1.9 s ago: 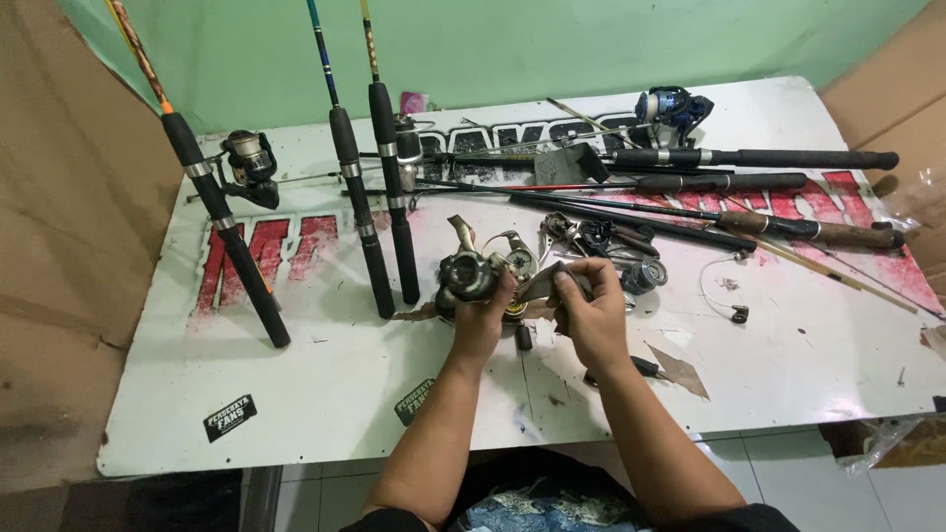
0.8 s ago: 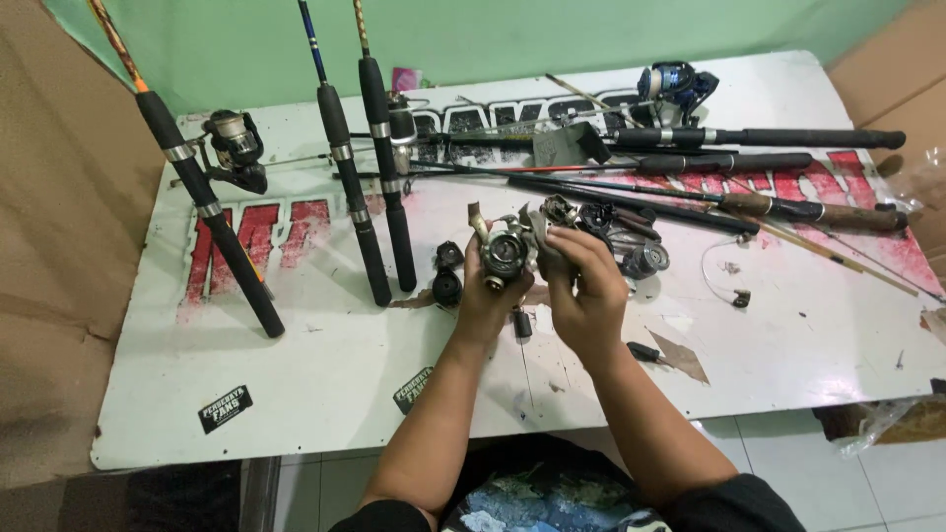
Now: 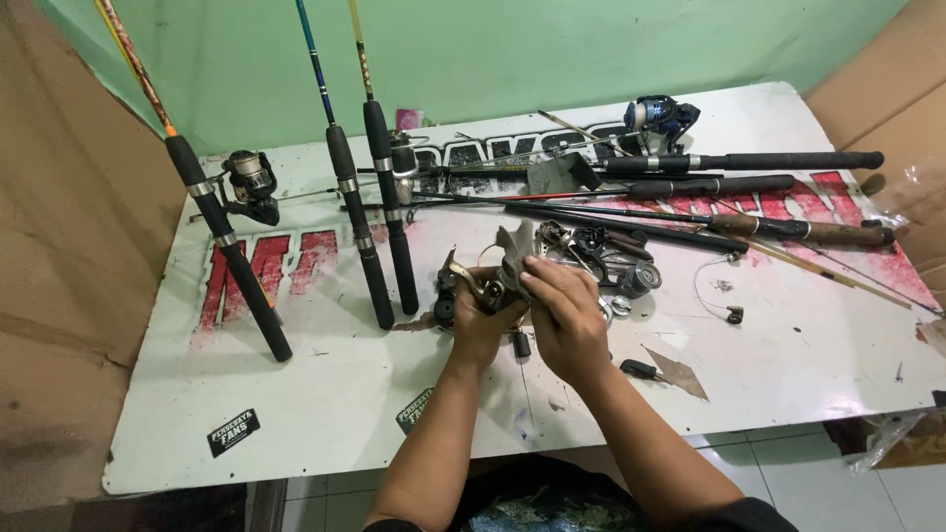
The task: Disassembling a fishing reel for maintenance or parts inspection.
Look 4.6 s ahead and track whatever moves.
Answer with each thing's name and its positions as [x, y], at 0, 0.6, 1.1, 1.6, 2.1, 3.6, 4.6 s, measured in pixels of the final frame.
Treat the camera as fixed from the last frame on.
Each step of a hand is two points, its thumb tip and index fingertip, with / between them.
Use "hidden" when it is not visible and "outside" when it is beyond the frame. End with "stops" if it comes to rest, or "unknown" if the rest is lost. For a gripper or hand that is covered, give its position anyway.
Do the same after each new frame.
gray sandpaper piece: [516, 254] [513, 261] [512, 262] [504, 258] [507, 263] [506, 261] [522, 274]
right hand: [529, 291]/[520, 277] [538, 283]/[524, 276] [538, 287]/[525, 277] [530, 287]/[521, 269] [529, 292]/[518, 267] [523, 301]/[506, 279] [548, 287]/[536, 285]

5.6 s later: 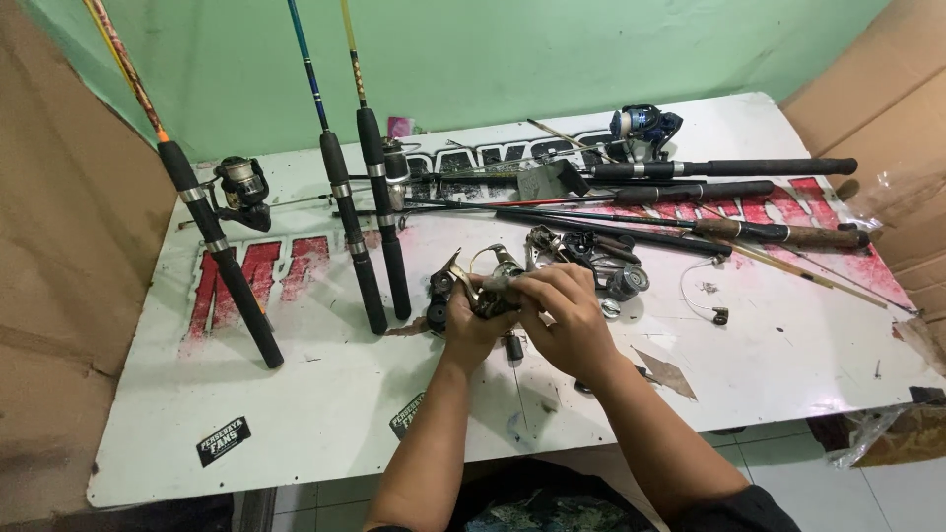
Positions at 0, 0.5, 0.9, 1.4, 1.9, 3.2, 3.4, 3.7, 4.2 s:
gray sandpaper piece: [511, 282] [560, 286] [508, 281] [510, 298] [511, 302] [504, 283] [506, 283] stops
left hand: [525, 317]/[493, 285] [536, 314]/[500, 283] [529, 305]/[493, 284] [514, 305]/[486, 287] [522, 309]/[490, 287] [494, 300]/[472, 271] [484, 295]/[466, 267] stops
right hand: [522, 295]/[510, 284] [582, 252]/[572, 246] [517, 289]/[511, 280] [519, 299]/[513, 293] [518, 299]/[516, 295] [516, 287]/[513, 278] [508, 291]/[504, 290] stops

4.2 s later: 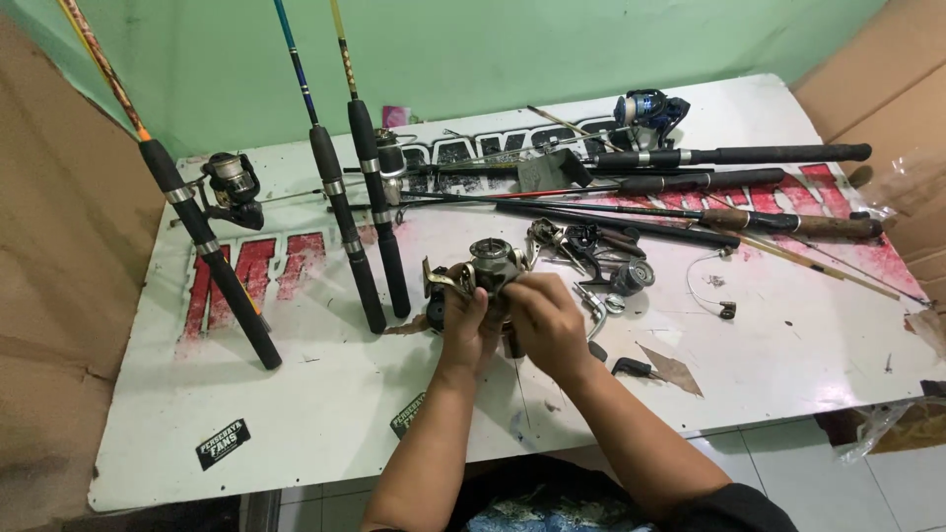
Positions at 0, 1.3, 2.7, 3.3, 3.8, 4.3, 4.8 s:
silver and gold spinning reel: [486, 270] [483, 268] [481, 270] [481, 268] [479, 267] [482, 266] [499, 250]
gray sandpaper piece: [510, 284] [502, 288] [494, 287] [500, 274] [489, 290] [494, 284] [519, 284]
left hand: [480, 289]/[466, 267] [484, 284]/[474, 258] [486, 284]/[466, 259] [487, 291]/[468, 265] [482, 283]/[458, 257] [489, 280]/[468, 254] [511, 268]/[480, 230]
right hand: [513, 290]/[503, 288] [510, 287]/[500, 276] [505, 288]/[498, 278] [511, 277]/[504, 268] [499, 293]/[489, 281] [499, 291]/[494, 281] [526, 275]/[519, 267]

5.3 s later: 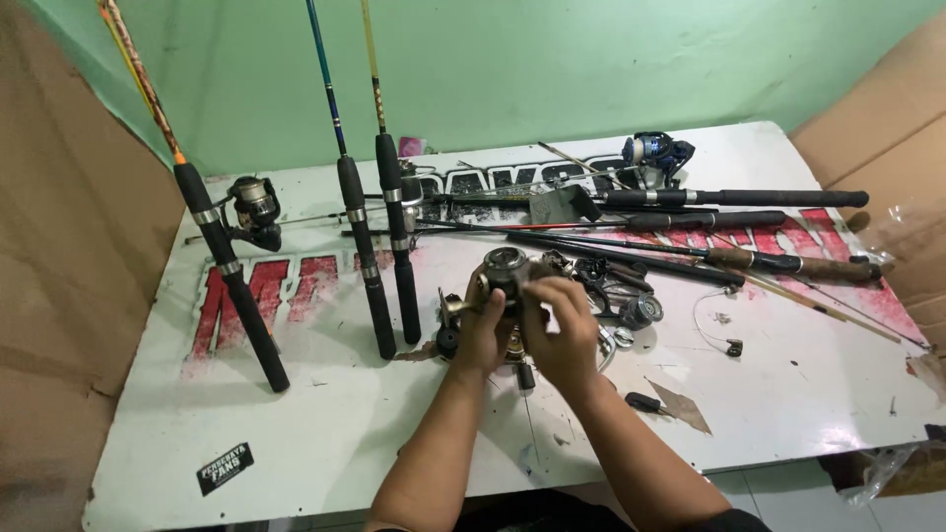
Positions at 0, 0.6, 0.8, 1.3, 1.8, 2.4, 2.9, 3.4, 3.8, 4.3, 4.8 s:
silver and gold spinning reel: [504, 278] [499, 282] [509, 291] [508, 291] [507, 286] [503, 293] [501, 291] [505, 286] [503, 287] [484, 294] [494, 301]
gray sandpaper piece: [534, 284] [515, 285] [538, 283] [527, 281] [524, 294] [530, 288] [521, 307] [518, 303] [514, 301] [539, 336] [532, 316]
left hand: [501, 291]/[495, 259] [471, 291]/[491, 263] [487, 298]/[498, 273] [497, 296]/[501, 275] [491, 300]/[491, 278] [483, 303]/[489, 277] [478, 299]/[481, 277] [474, 294]/[487, 275] [508, 320]/[493, 278] [463, 296]/[475, 271] [465, 301]/[504, 276]
right hand: [528, 294]/[523, 286] [518, 305]/[511, 297] [532, 297]/[527, 292] [533, 297]/[525, 288] [533, 300]/[526, 293] [536, 304]/[527, 297] [521, 324]/[513, 315] [522, 324]/[512, 315] [521, 318]/[514, 309] [559, 312]/[558, 302] [529, 311]/[529, 306]

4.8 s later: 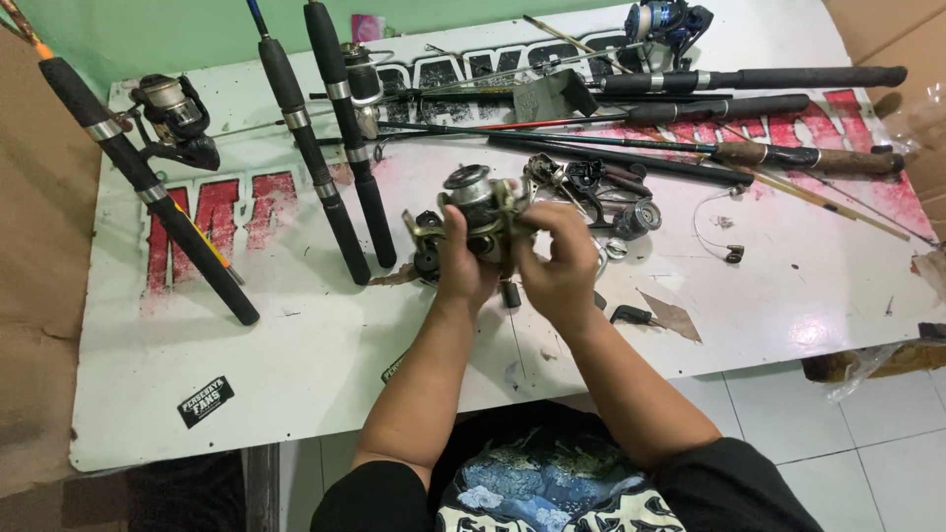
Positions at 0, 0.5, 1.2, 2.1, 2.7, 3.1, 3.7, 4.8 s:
silver and gold spinning reel: [479, 211] [478, 207] [471, 206] [513, 194] [485, 194] [461, 187] [493, 198] [499, 234]
gray sandpaper piece: [522, 229] [499, 234] [511, 239] [523, 255] [517, 255] [547, 204] [532, 229] [549, 263]
left hand: [445, 212]/[491, 181] [432, 204]/[503, 186] [435, 197]/[473, 166] [515, 249]/[474, 165] [499, 226]/[493, 188] [470, 201]/[449, 169] [529, 226]/[488, 171] [527, 262]/[507, 221]
right hand: [518, 223]/[518, 218] [503, 256]/[490, 247] [524, 239]/[520, 232] [531, 225]/[537, 201] [516, 232]/[521, 207] [545, 212]/[557, 182] [539, 211]/[534, 191] [549, 241]/[553, 219]

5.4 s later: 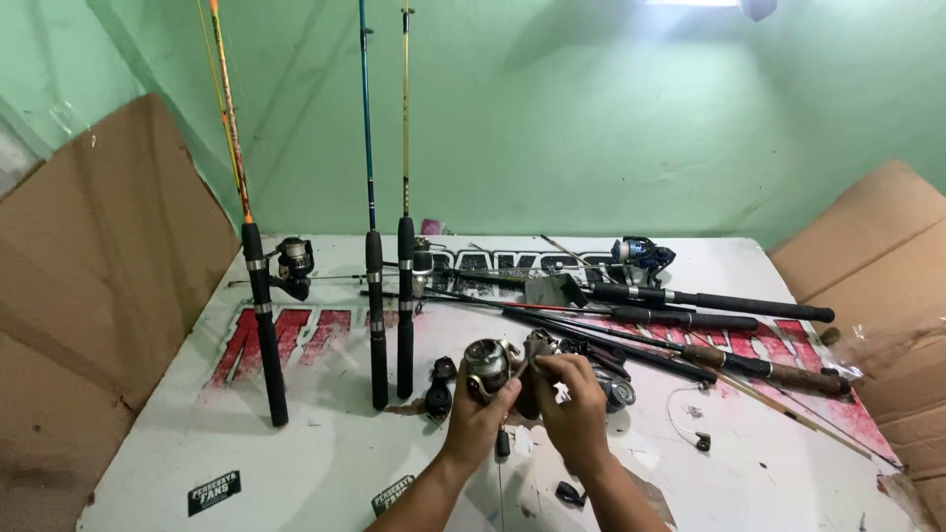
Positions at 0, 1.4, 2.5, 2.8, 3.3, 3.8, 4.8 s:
silver and gold spinning reel: [491, 366] [484, 359] [484, 360] [488, 356] [486, 345] [488, 349] [472, 343]
gray sandpaper piece: [532, 377] [526, 381] [525, 380] [526, 383] [525, 361] [524, 367] [501, 365]
left hand: [513, 386]/[501, 352] [503, 383]/[497, 349] [502, 385]/[495, 349] [505, 379]/[500, 347] [513, 361]/[497, 341] [506, 369]/[508, 347] [485, 354]/[495, 346]
right hand: [537, 375]/[540, 361] [528, 368]/[531, 346] [519, 373]/[521, 356] [524, 366]/[528, 351] [518, 363]/[516, 351] [521, 374]/[521, 354] [506, 379]/[507, 369]

